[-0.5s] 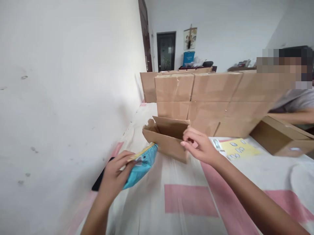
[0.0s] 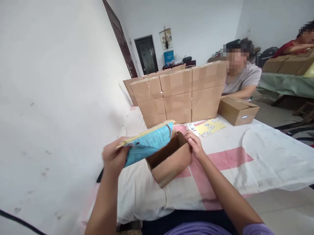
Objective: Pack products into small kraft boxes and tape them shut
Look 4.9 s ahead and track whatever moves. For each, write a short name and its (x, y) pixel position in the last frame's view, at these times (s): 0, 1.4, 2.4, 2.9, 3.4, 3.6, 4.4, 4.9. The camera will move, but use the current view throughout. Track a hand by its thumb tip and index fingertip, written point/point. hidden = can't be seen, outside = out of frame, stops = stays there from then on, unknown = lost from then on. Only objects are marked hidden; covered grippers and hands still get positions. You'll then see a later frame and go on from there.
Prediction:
left hand: (131, 142)/(134, 143) (152, 157)/(150, 143) (167, 163)/(162, 153) stops
right hand: (189, 138)/(189, 143) (183, 147)/(178, 135) (194, 130)/(196, 129) (192, 130)/(194, 128) (192, 127)/(194, 128) (193, 126)/(194, 128) (196, 130)/(198, 134) (197, 131)/(198, 134)

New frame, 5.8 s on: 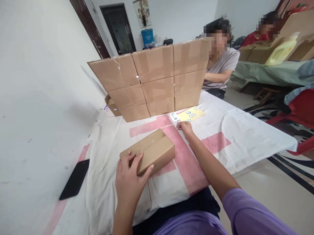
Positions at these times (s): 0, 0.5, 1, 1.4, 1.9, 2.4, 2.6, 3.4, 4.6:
small kraft box: (149, 153) (148, 152) (150, 153) (150, 154) (155, 162) stops
strip of clear tape: hidden hidden hidden (175, 123) (145, 156) (145, 158) (145, 158) (146, 158) (149, 155)
left hand: (149, 164)/(141, 154) (149, 164)/(141, 155) (149, 164)/(141, 155) (149, 165)/(142, 154) (145, 172)/(143, 157) (145, 171)/(142, 157) (145, 171)/(142, 157) (146, 168)/(143, 157) (146, 169)/(142, 158)
right hand: (178, 124)/(181, 125) (178, 125)/(180, 125) (178, 125)/(180, 126) (175, 117)/(180, 125) (141, 155)/(151, 156) (144, 156)/(151, 158) (146, 158)/(153, 156) (147, 163)/(152, 152) (148, 164)/(152, 152)

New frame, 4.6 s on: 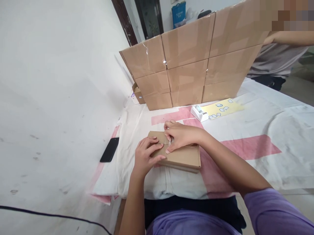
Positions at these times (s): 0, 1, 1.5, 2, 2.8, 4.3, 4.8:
small kraft box: (175, 153) (175, 153) (175, 152) (175, 152) (169, 149) hidden hidden
small blue-edged label sticker: (231, 101) (231, 101) (231, 101) (231, 101) (231, 101) (221, 97) (224, 95)
left hand: (166, 156)/(162, 145) (166, 156)/(163, 145) (166, 155)/(162, 146) (167, 156)/(163, 146) (176, 165)/(173, 156) unknown
right hand: (168, 153)/(172, 142) (166, 152)/(169, 139) (165, 143)/(166, 133) (171, 146)/(168, 139) (219, 103)/(216, 104) (227, 104)/(224, 103) (234, 104)/(231, 103)

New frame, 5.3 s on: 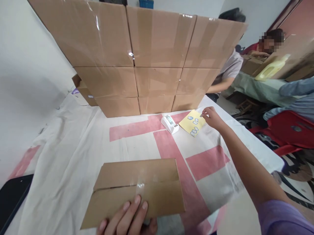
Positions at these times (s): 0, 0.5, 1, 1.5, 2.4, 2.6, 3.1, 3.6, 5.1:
small kraft box: (136, 193) (135, 185) (138, 185) (137, 184) (137, 184) (136, 188) (135, 194) (163, 192) hidden
small blue-edged label sticker: (202, 116) (204, 211) (208, 219) (204, 217) (211, 224) (213, 234) hidden hidden hidden
left hand: (150, 213)/(147, 206) (142, 210)/(136, 200) (143, 209)/(136, 199) (143, 210)/(135, 199) (143, 206)/(137, 197) (141, 210)/(134, 199) (150, 232)/(135, 204) (176, 217)/(167, 216) (65, 110)/(64, 111)
right hand: (202, 115)/(202, 115) (181, 189)/(182, 186) (176, 192)/(176, 188) (176, 197)/(177, 188) (172, 188)/(171, 165) (172, 194)/(168, 166) (170, 207)/(164, 179) (187, 231)/(183, 192) unknown

